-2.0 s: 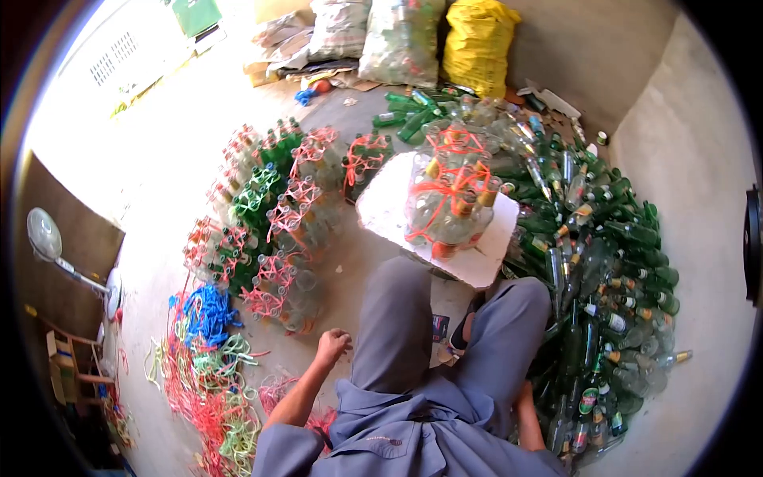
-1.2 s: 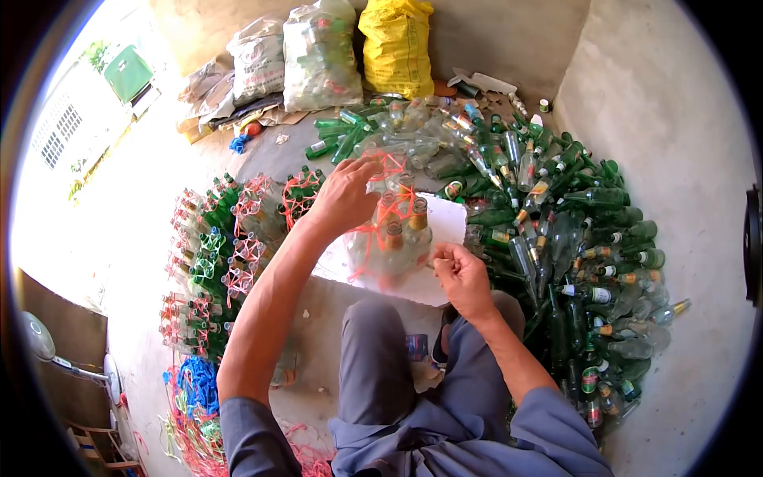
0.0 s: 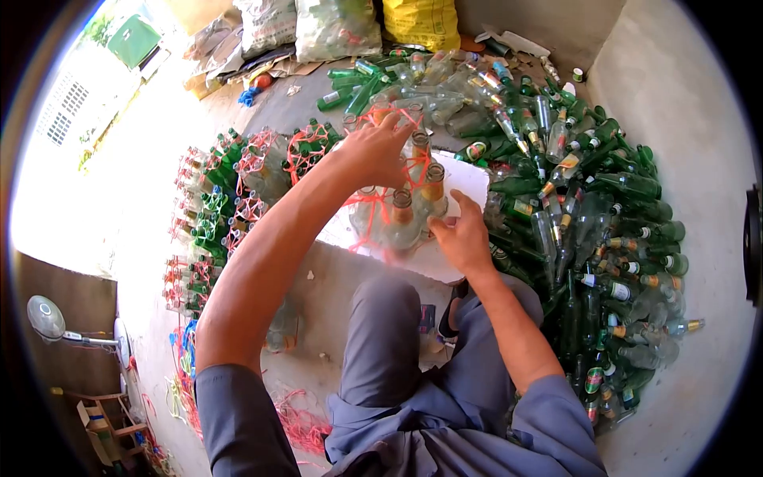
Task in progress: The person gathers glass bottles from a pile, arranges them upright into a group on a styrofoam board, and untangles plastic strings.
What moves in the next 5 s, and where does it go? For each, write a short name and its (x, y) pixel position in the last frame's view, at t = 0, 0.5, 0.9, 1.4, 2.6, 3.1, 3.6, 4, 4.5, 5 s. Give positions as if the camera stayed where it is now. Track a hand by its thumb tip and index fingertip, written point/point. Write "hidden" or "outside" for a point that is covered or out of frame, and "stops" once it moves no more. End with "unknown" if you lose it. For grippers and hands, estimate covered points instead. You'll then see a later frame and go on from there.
bundle of clear bottles tied with red string: (391, 193) (388, 189) (384, 195) (344, 220) (312, 315) (313, 321) (304, 309) (303, 301) (310, 316) (318, 314)
left hand: (394, 178)/(411, 124) (393, 174)/(410, 126) (390, 180)/(406, 132) (334, 201)/(363, 153) (310, 331)/(324, 304) (313, 348)/(322, 314) (322, 349)/(314, 316) (316, 336)/(305, 313) (314, 341)/(288, 321) (312, 340)/(290, 328)
right hand: (434, 219)/(453, 193) (425, 218)/(429, 195) (420, 225)/(430, 201) (381, 248)/(390, 217) (339, 341)/(340, 337) (328, 344)/(329, 338) (323, 344)/(325, 335) (321, 352)/(324, 345) (331, 371)/(333, 365) (319, 374)/(323, 371)

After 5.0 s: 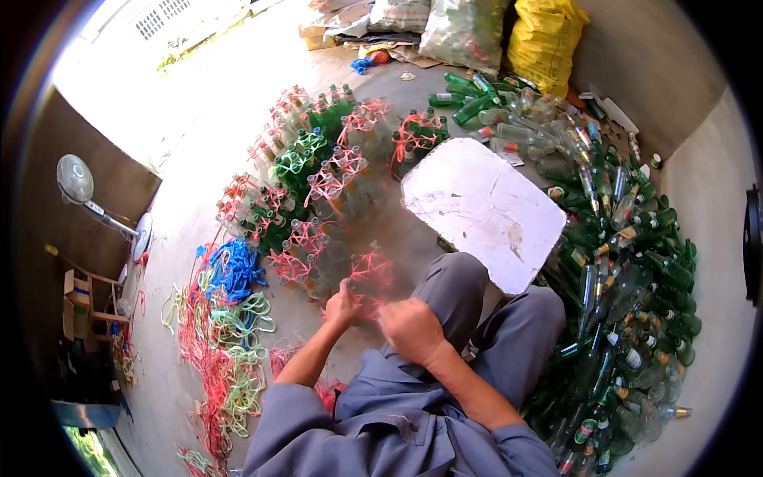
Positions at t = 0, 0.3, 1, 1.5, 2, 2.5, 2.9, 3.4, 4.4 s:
bundle of clear bottles tied with red string: (371, 280) (376, 280) (375, 280) (365, 274) (361, 263) (357, 268) (365, 284) (371, 283) (376, 282)
left hand: (363, 299)/(346, 280) (361, 299)/(345, 280) (364, 299)/(344, 279) (361, 299)/(346, 279) (351, 305)/(336, 283) (352, 308)/(337, 289) (357, 312)/(341, 288) (374, 303)/(360, 274) (379, 301)/(381, 270)
right hand: (385, 323)/(390, 322) (380, 322)/(385, 321) (376, 320)/(383, 320) (382, 323)/(385, 318) (384, 333)/(386, 328) (389, 333)/(391, 329) (390, 347)/(389, 342) (376, 334)/(380, 333) (363, 332)/(366, 332)

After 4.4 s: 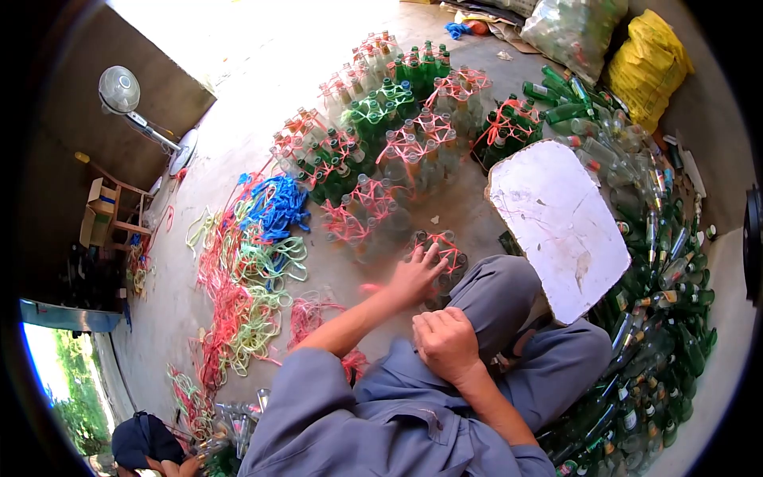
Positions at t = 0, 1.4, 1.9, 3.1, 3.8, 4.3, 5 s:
small bunch of red plastic strings: (316, 328) (316, 328) (313, 340) (301, 374) (310, 368) stops
left hand: (434, 289)/(446, 259) (364, 330)/(365, 325) (351, 341)/(351, 336) (337, 379)/(335, 373) (342, 343)/(340, 338) (428, 288)/(441, 261) (429, 292)/(445, 263)
right hand: (421, 331)/(425, 332) (392, 321)/(397, 323) (396, 325)/(397, 314) unknown

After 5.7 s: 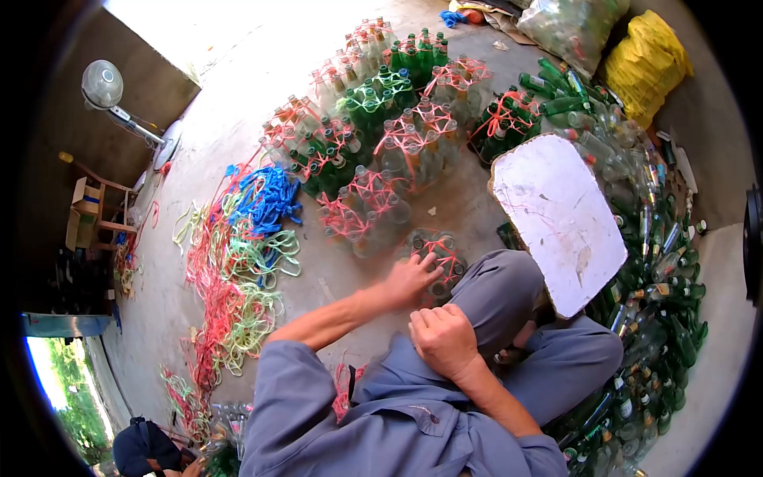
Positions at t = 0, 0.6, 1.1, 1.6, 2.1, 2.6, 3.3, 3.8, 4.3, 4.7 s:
bundle of clear bottles tied with red string: (429, 265) (390, 297) (340, 315) (303, 270) (300, 263) (298, 265) (309, 262) stops
left hand: (432, 297)/(439, 272) (389, 327)/(421, 305) (330, 338)/(350, 313) (305, 283)/(299, 259) (303, 271)/(283, 245) (298, 285)/(269, 269) (328, 331)/(301, 317) (364, 357)/(356, 348) (381, 306)/(383, 299) (477, 249)/(485, 241)
right hand: (417, 328)/(422, 324) (421, 331)/(425, 329) (414, 333)/(417, 333) (409, 332)/(413, 332) (405, 324)/(411, 327) (418, 333)/(421, 332) (430, 355)/(431, 353) (426, 371)/(424, 366) (420, 370)/(417, 361) (447, 381)/(449, 374)

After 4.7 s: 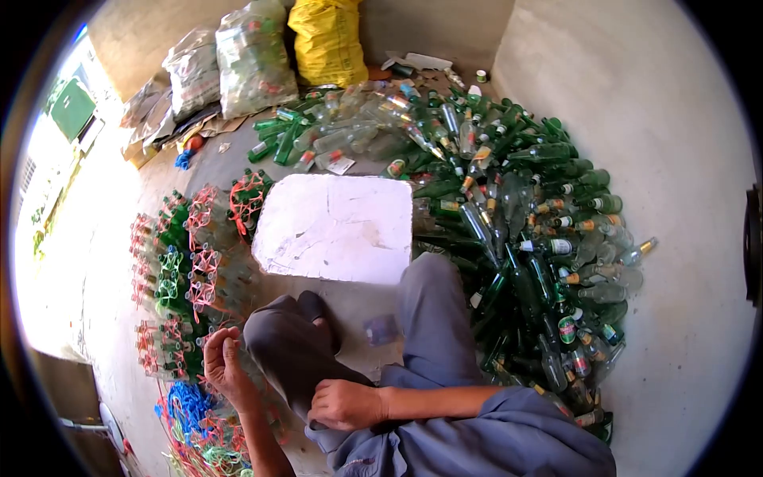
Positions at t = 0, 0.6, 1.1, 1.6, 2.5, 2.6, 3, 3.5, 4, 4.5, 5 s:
bright green glass bottle: hidden (442, 245) (442, 245) (444, 250) (450, 208) (443, 192) (359, 172) (313, 179) stops
left hand: (229, 340)/(230, 331) (330, 239)/(333, 243) (342, 221)/(347, 227) (341, 224)/(347, 230) (307, 209)/(315, 214) (299, 208)/(307, 212) (286, 198)/(294, 201) (279, 193)/(287, 195) (282, 193)/(290, 196) (287, 193)/(296, 195) (290, 201)/(297, 204)
right hand: (324, 421)/(318, 416) (458, 280)/(457, 274) (467, 263)/(468, 268) (472, 259)/(468, 266) (473, 209)/(476, 207) (465, 193)/(470, 189) (359, 159)/(372, 152) (297, 159)/(314, 156) (291, 158)/(306, 151) (311, 176)/(319, 162) (438, 226)/(445, 216)

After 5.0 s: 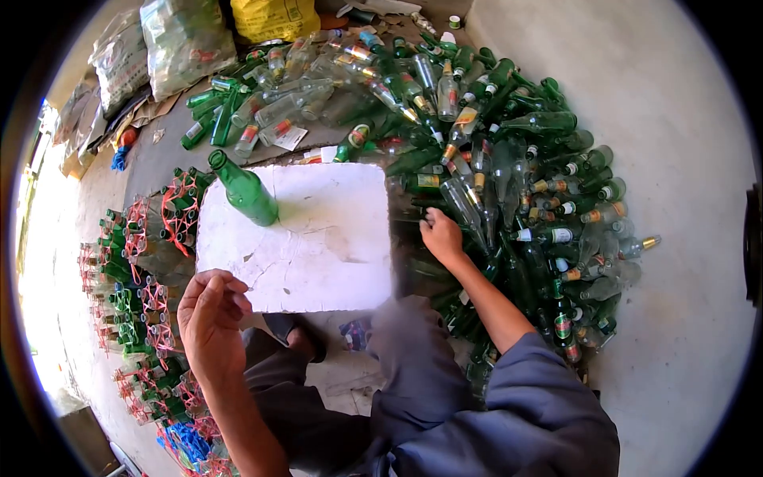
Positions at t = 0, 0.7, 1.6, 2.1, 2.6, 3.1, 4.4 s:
dark green glass bottle: (429, 242) (435, 235) (438, 207) (347, 178) (269, 195) (270, 192) (295, 186)
left hand: (213, 278)/(226, 277) (243, 275)/(257, 277) (233, 284)/(245, 286) (225, 278)/(239, 282) (227, 273)/(240, 278) (235, 275)/(247, 278) (252, 282)/(265, 284)
right hand: (423, 222)/(429, 208) (459, 237)/(461, 230) (452, 195)/(463, 190) (361, 141)/(384, 135) (260, 164)/(284, 155) (254, 167)/(274, 157) (430, 290)/(434, 291)

